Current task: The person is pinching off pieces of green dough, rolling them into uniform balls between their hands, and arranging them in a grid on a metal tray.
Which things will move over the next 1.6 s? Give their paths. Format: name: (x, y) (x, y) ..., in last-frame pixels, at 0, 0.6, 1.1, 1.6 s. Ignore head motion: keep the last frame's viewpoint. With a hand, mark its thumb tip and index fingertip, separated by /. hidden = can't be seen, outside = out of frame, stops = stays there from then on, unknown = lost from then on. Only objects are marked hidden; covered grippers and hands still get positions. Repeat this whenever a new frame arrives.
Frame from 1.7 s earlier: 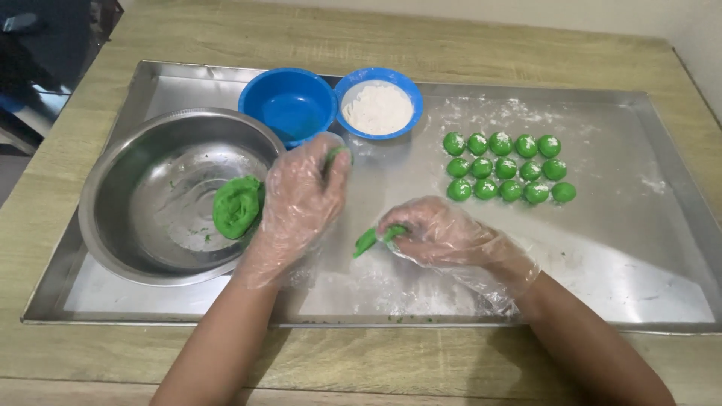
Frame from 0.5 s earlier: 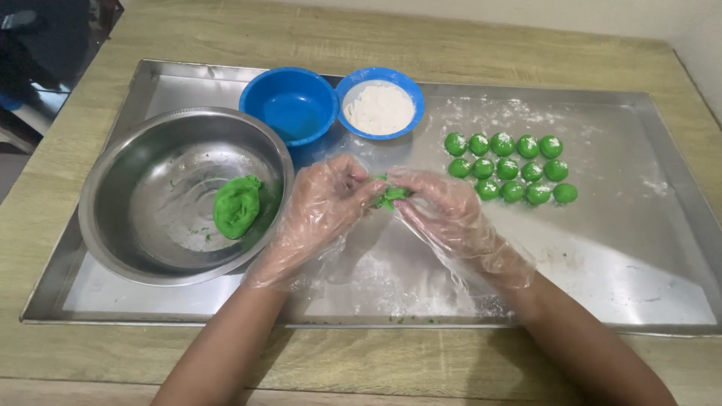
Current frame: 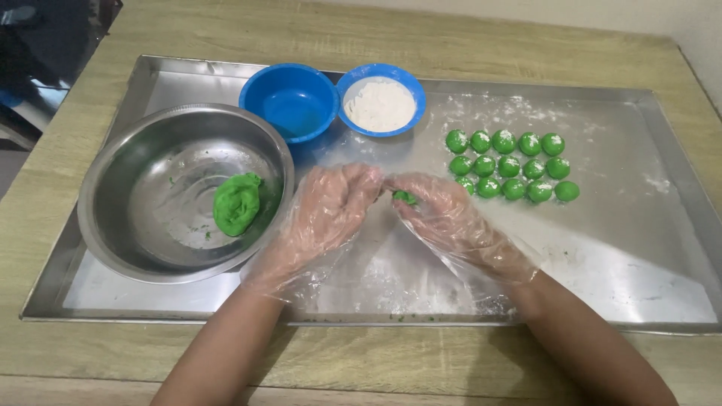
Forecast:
left hand: (383, 168)/(380, 196) (370, 193)/(362, 192) (345, 183)/(341, 170) (330, 189)/(341, 173)
right hand: (395, 199)/(378, 186) (401, 205)/(401, 211) (391, 212)/(371, 189) (367, 260)/(352, 237)

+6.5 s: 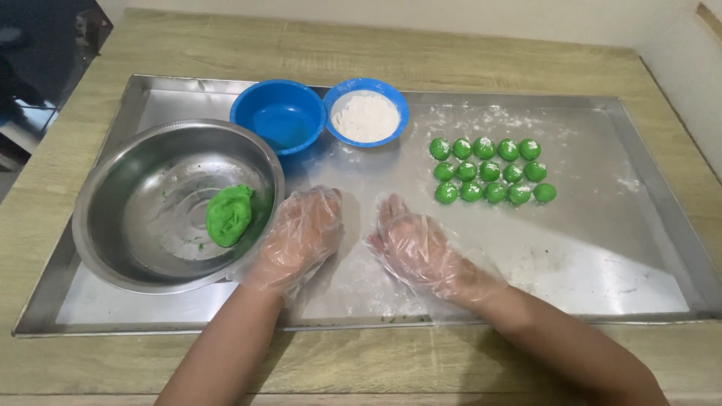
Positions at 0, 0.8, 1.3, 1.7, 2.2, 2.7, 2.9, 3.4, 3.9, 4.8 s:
small green dough ball: hidden hidden (381, 217) (380, 200) (372, 202) (376, 197) (376, 200) (370, 202) (374, 195) (377, 189)
left hand: (307, 204)/(303, 203) (307, 203)/(303, 203) (322, 177)/(309, 180) (350, 204)/(348, 210) (396, 207)/(374, 204) (388, 197)/(371, 225) (380, 195)/(372, 217) (397, 211)/(362, 215) (361, 195)/(386, 186) (371, 183)/(377, 187)
right hand: (376, 232)/(374, 217) (378, 230)/(365, 194) (376, 227)/(372, 213) (369, 209)/(365, 181) (370, 205)/(378, 203) (367, 212)/(377, 184) (366, 216)/(372, 187) (380, 207)/(374, 202) (374, 198)/(378, 186) (391, 189)/(388, 194)

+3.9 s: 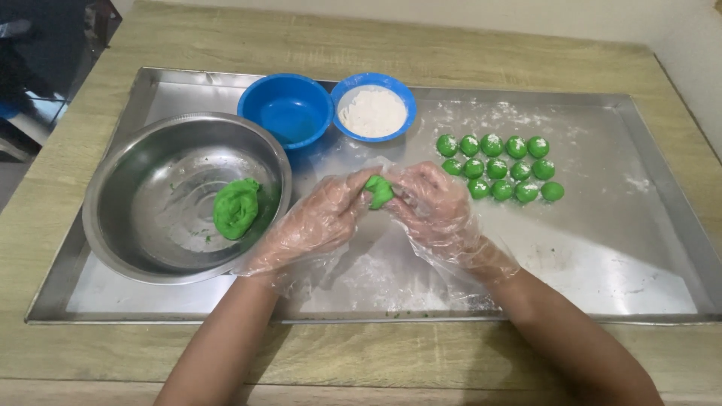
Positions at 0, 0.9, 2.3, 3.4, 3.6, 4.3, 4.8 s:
small green dough ball: (378, 191) (381, 184) (397, 189) (396, 187) (397, 184) (391, 193) (379, 186)
left hand: (364, 191)/(390, 182) (375, 179)/(381, 183) (385, 194)/(390, 170) (391, 196)/(380, 192) (392, 199)/(378, 198) (393, 202)/(400, 184) (386, 199)/(380, 177)
right hand: (378, 194)/(382, 181) (395, 185)/(391, 189) (408, 203)/(381, 179) (392, 194)/(383, 197) (393, 188)/(389, 195) (396, 204)/(389, 211) (378, 202)/(384, 191)

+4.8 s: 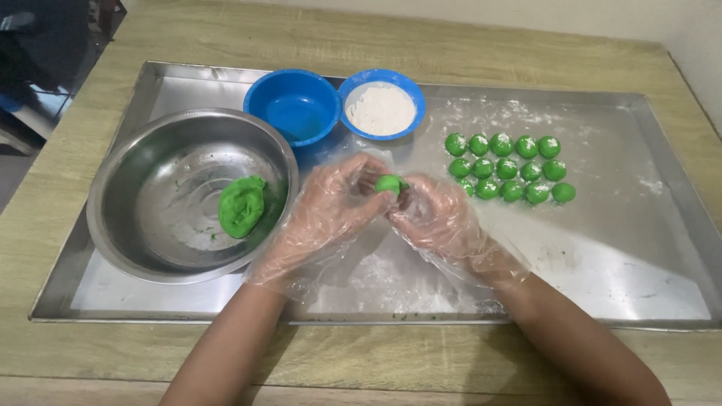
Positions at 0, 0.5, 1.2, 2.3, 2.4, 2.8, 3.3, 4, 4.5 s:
left hand: (396, 199)/(390, 177) (398, 199)/(387, 176) (394, 189)/(392, 171) (404, 195)/(391, 180) (405, 196)/(393, 178) (403, 203)/(394, 169) (396, 187)/(391, 166) (397, 190)/(395, 174) (395, 184)/(381, 155)
right hand: (387, 202)/(393, 191) (390, 192)/(396, 189) (396, 193)/(391, 171) (407, 193)/(402, 174) (408, 188)/(396, 167) (413, 187)/(415, 144) (410, 179)/(397, 149) (395, 189)/(397, 168) (389, 191)/(401, 170)

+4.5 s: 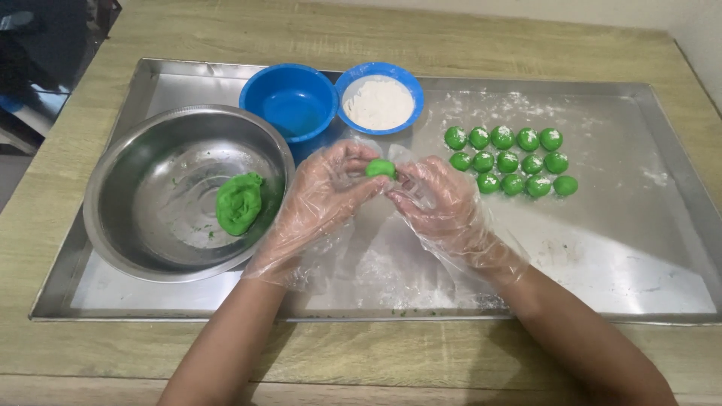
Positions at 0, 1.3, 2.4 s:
small green dough ball: (380, 169) (426, 173) (438, 188)
left hand: (391, 181)/(378, 151) (363, 144)/(385, 177) (363, 152)/(386, 183)
right hand: (386, 187)/(398, 167) (408, 176)/(408, 148) (398, 184)/(420, 187)

